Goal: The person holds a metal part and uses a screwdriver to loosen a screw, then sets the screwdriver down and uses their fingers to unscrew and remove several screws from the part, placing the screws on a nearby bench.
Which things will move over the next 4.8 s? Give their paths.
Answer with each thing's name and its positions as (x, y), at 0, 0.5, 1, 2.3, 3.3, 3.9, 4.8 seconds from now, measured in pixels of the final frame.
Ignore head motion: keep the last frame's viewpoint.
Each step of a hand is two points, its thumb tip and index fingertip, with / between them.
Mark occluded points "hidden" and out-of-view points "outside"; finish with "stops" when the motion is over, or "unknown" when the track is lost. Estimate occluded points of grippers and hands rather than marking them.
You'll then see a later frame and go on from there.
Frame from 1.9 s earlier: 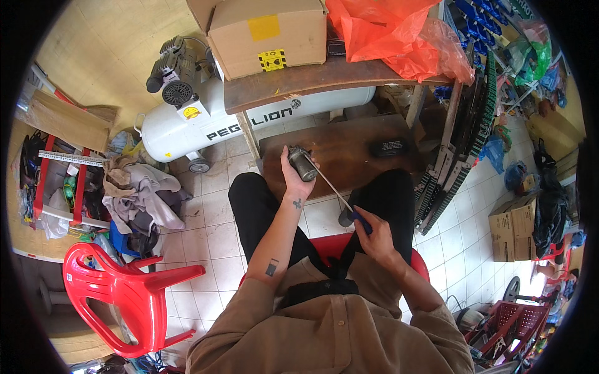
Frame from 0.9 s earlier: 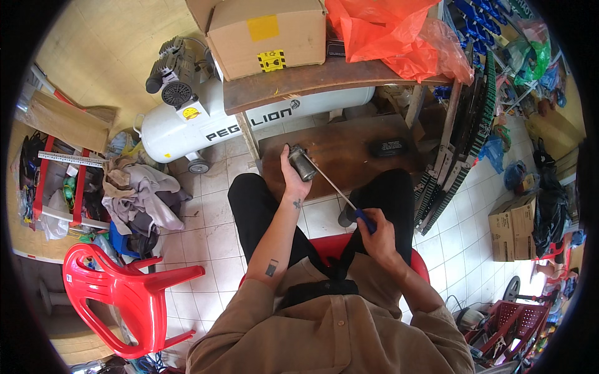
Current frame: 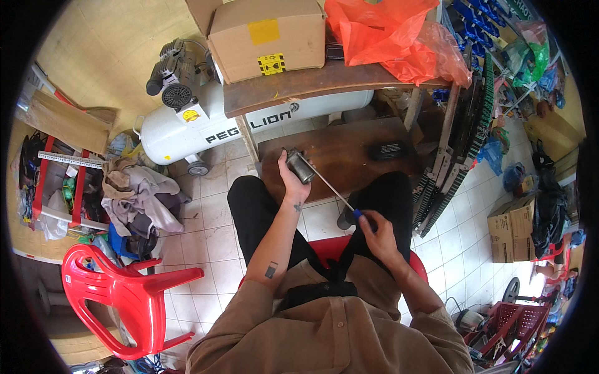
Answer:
right hand: (360, 219)/(364, 217) (363, 217)/(364, 219) (366, 219)/(377, 206) (374, 209)/(364, 219) (360, 219)/(362, 217) (362, 216)/(362, 219) (357, 221)/(365, 215)

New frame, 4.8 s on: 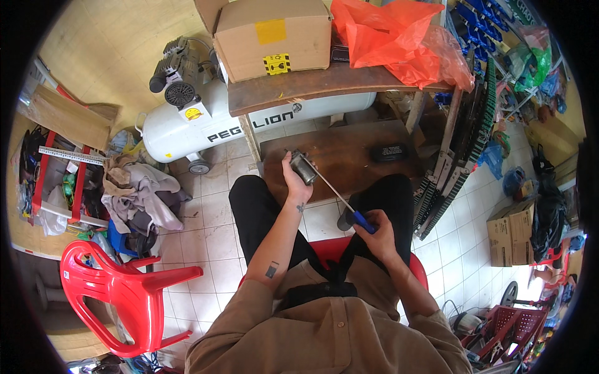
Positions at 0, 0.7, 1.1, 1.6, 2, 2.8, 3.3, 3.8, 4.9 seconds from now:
right hand: (358, 222)/(366, 217) (358, 221)/(365, 221) (358, 222)/(359, 226) (355, 224)/(359, 223) (359, 219)/(361, 223) (354, 224)/(363, 221) (356, 222)/(358, 233) (355, 225)/(360, 231) (355, 222)/(362, 219)

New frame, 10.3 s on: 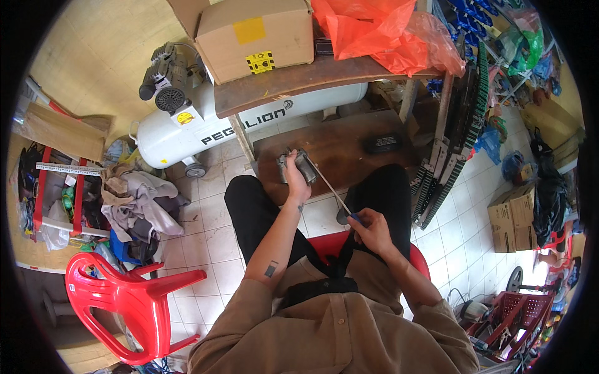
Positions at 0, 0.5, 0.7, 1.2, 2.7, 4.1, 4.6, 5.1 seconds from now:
left hand: (292, 152)/(298, 154) (290, 151)/(299, 152) (288, 150)/(302, 152) (273, 152)/(295, 149) (281, 148)/(302, 151) (284, 147)/(305, 155) (288, 145)/(303, 153) (290, 145)/(302, 151)
right hand: (349, 219)/(354, 223) (352, 216)/(354, 222) (351, 217)/(352, 219) (355, 217)/(353, 217) (353, 217)/(353, 218) (352, 219)/(353, 218) (352, 220)/(356, 215) (353, 220)/(358, 211)

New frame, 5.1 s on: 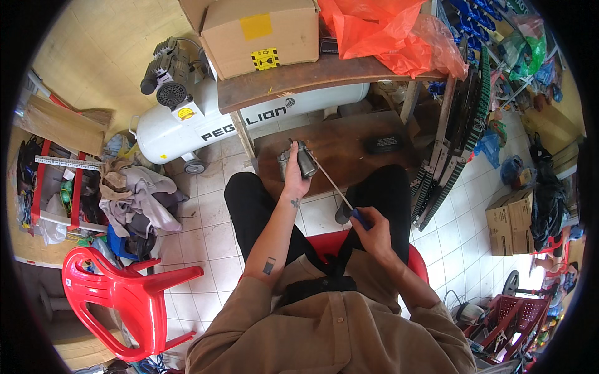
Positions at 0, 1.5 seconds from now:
right hand: (353, 219)/(358, 211) (351, 218)/(354, 224)

